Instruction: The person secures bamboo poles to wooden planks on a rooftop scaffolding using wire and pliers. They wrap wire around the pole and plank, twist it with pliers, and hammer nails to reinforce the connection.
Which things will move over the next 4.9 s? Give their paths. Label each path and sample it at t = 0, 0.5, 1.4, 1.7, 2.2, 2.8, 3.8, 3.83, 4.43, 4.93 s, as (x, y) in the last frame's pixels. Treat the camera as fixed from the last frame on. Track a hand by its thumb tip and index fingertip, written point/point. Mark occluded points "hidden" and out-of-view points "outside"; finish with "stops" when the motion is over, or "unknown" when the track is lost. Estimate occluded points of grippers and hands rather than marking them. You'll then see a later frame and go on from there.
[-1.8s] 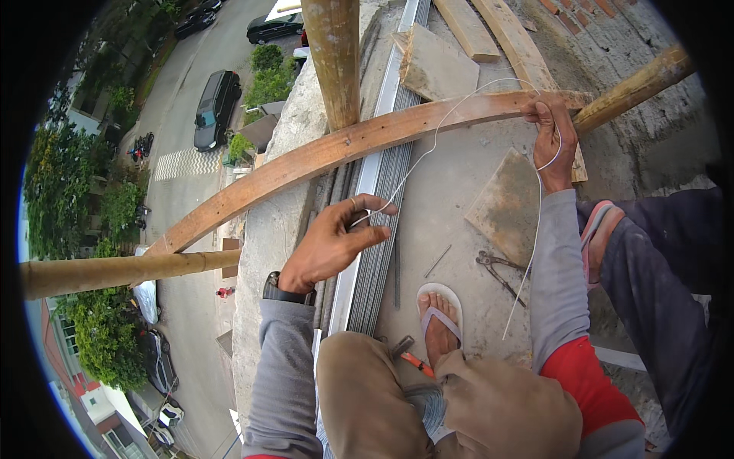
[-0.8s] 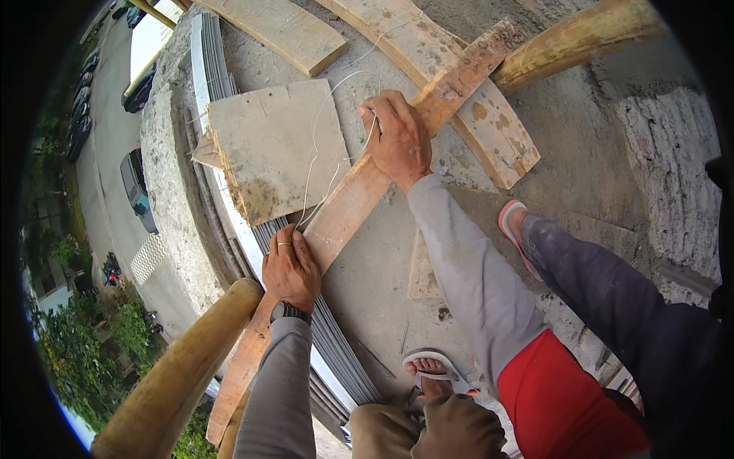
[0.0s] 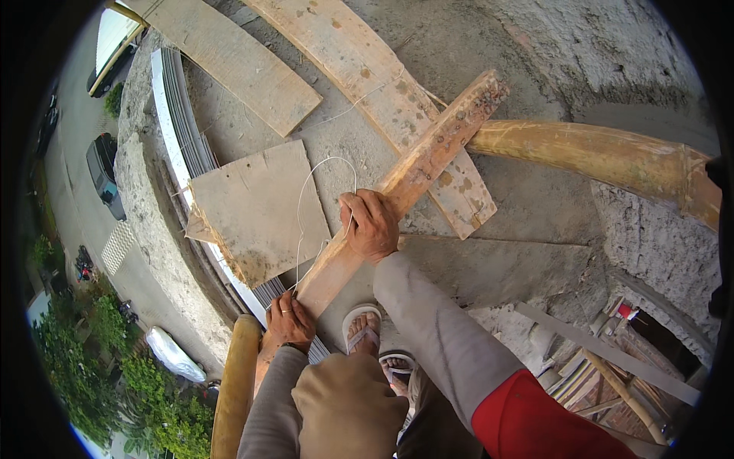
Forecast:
thin silver tie wire: (312, 172) (310, 164) (619, 252) (568, 292) (478, 375) (545, 372) (485, 400) (483, 401) (499, 427) (502, 421)
left hand: (293, 301)/(289, 290) (281, 284)/(275, 274) (531, 343)/(518, 327) (514, 350)/(509, 338) (505, 360)/(494, 352) (537, 384)/(540, 367) (515, 380)/(525, 379) (512, 381)/(521, 380) (561, 421)/(579, 408) (564, 422)/(579, 412)
right hand: (344, 206)/(345, 196) (347, 202)/(347, 192) (527, 312)/(510, 292) (530, 326)/(511, 327) (532, 371)/(535, 356) (549, 381)/(527, 376) (488, 382)/(471, 397) (485, 384)/(470, 400) (474, 435)/(458, 431) (487, 422)/(465, 411)

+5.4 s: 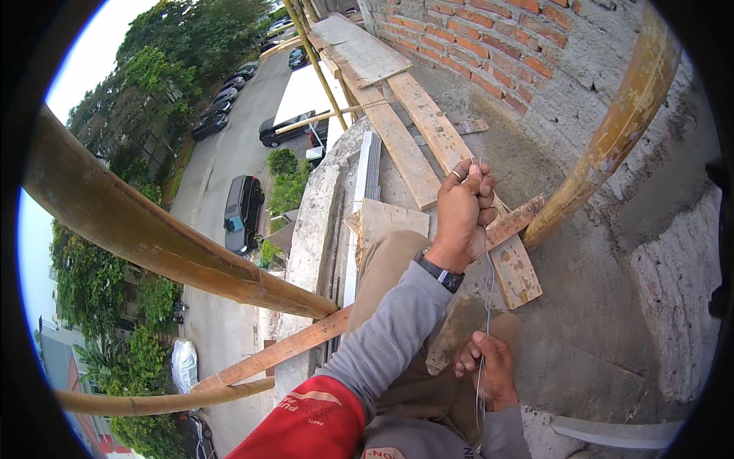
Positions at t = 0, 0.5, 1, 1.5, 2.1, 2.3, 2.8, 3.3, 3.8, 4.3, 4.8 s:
thin silver tie wire: (490, 293) (504, 282) (473, 285) (442, 300) (516, 327) (515, 339) (562, 307) (576, 306) (514, 239) (499, 246) (488, 230)
metal pincer pliers: hidden hidden hidden hidden hidden hidden (473, 411) (521, 396) (538, 370) (528, 375) (521, 362)
left hand: (478, 165)/(483, 168) (473, 168)/(479, 169) (452, 166)/(454, 164) (406, 147)/(409, 146) (527, 299)/(556, 251) (529, 353)/(542, 348) (559, 309)/(561, 305) (581, 303)/(576, 303) (570, 307)/(550, 301) (546, 322)/(532, 318) (532, 316)/(520, 306)
right hand: (477, 335)/(471, 351) (522, 311)/(507, 314) (476, 343)/(469, 375) (460, 374)/(441, 395) (531, 358)/(502, 373) (515, 366)/(507, 364) (444, 395)/(454, 383) (530, 379)/(532, 386) (524, 386)/(527, 367) (521, 400)/(524, 362) (518, 380)/(512, 352)

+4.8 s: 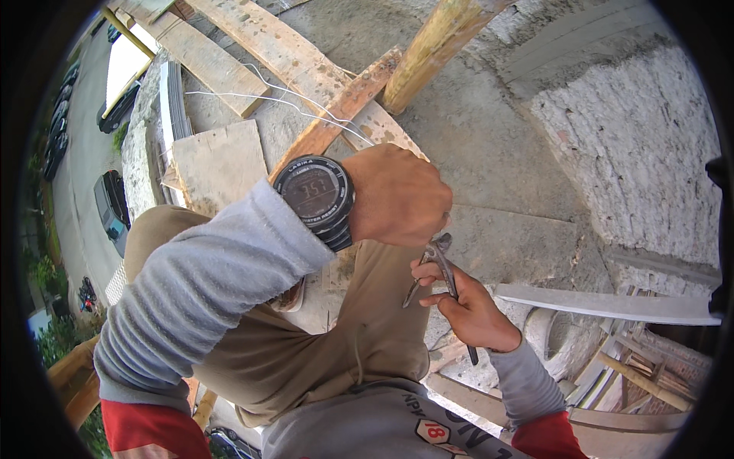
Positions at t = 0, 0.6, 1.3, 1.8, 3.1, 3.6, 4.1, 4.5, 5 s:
thin silver tie wire: (315, 115) (300, 104) (307, 83) (316, 1) (393, 128) (434, 133) (359, 94) (357, 89) (365, 114)
metal pincer pliers: (437, 275) (426, 263) (431, 242) hidden (441, 257) stops
left hand: (430, 221)/(407, 208) (416, 217)/(402, 204) (425, 210)/(416, 197) unknown
right hand: (443, 300)/(419, 268) (431, 285)/(420, 262) (418, 249)/(423, 265) (456, 233)/(473, 234) (419, 178)/(416, 182) (468, 187)/(467, 189) (425, 110)/(427, 106) (429, 123)/(430, 117) (430, 125)/(431, 124)

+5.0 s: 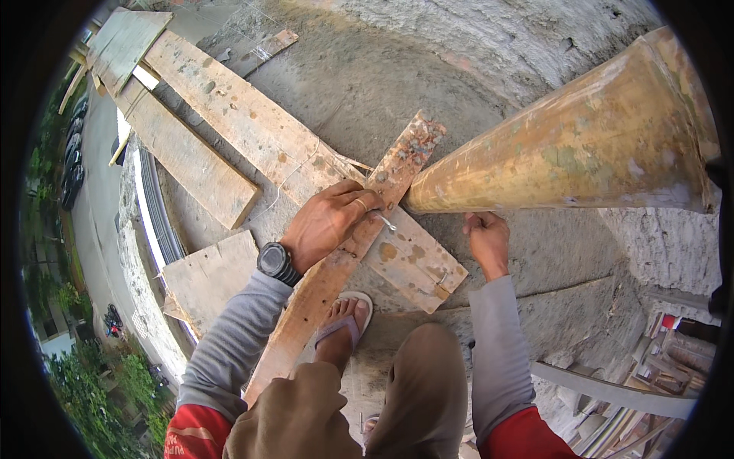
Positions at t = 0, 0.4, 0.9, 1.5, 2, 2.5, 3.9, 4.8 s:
thin silver tie wire: (384, 219) (404, 207) (390, 145) (398, 196) (385, 193) (397, 195) (422, 213) (426, 210)
left hand: (370, 220)/(377, 204) (401, 228)/(413, 221) (382, 149)/(378, 150) (413, 238)/(433, 221) (405, 215)/(388, 195) (413, 207)/(412, 207) (417, 206)/(424, 212) (414, 213)/(425, 204)
right hand: (466, 213)/(467, 208) (457, 204)/(449, 204) (466, 200)/(459, 204) (445, 212)/(445, 207) (445, 192)/(435, 201) (446, 211)/(438, 219) (436, 210)/(432, 214) (437, 214)/(438, 219)

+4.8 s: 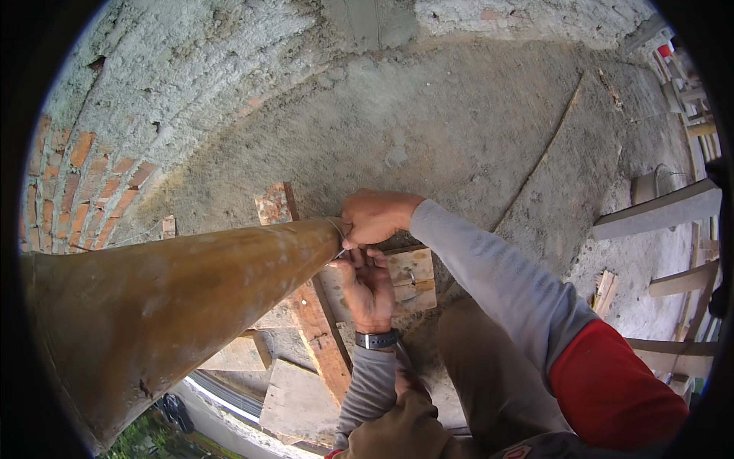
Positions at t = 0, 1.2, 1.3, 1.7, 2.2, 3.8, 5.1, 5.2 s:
metal pincer pliers: hidden (471, 232) (419, 217) (342, 195) (344, 213) (357, 230) (460, 250) (460, 250)
left hand: (331, 264)/(340, 239) (327, 256)/(344, 225) (327, 255)/(344, 225) (328, 255)/(346, 229) (324, 256)/(348, 232) (338, 250)/(352, 233) (309, 260)/(280, 239) (306, 259)/(279, 240)
right hand: (350, 241)/(361, 238) (457, 257)/(467, 239) (405, 243)/(421, 236) (342, 226)/(345, 220) (347, 227)/(350, 220) (343, 260)/(350, 235) (375, 198)/(363, 190) (376, 183)/(365, 182)

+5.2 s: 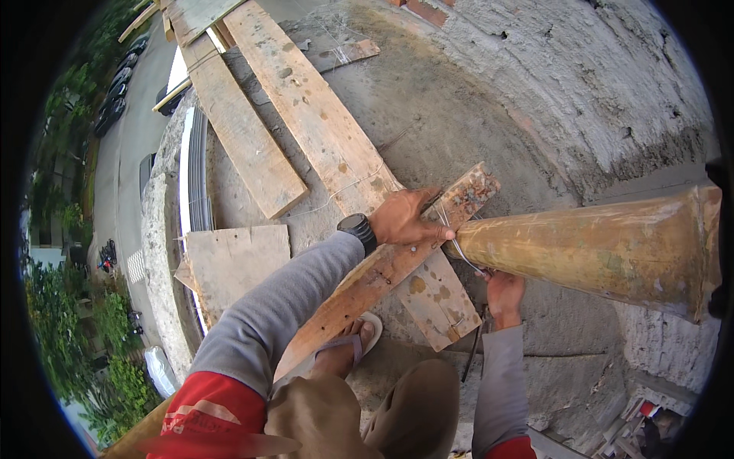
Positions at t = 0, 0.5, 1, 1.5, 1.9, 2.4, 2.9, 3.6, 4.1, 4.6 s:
left hand: (452, 234)/(433, 189) (457, 221)/(438, 201) (447, 214)/(441, 194) (442, 213)/(443, 199) (436, 206)/(438, 200) (449, 227)/(440, 208) (448, 240)/(441, 193) (454, 257)/(441, 214) (442, 251)/(457, 205) (449, 257)/(480, 227)
right hand: (509, 257)/(497, 245) (478, 218)/(473, 218) (476, 229)/(481, 227) (477, 247)/(480, 236) (465, 258)/(468, 240) (478, 271)/(478, 246) (468, 264)/(473, 250) (461, 264)/(462, 262) (456, 260)/(451, 259) (464, 257)/(447, 262)

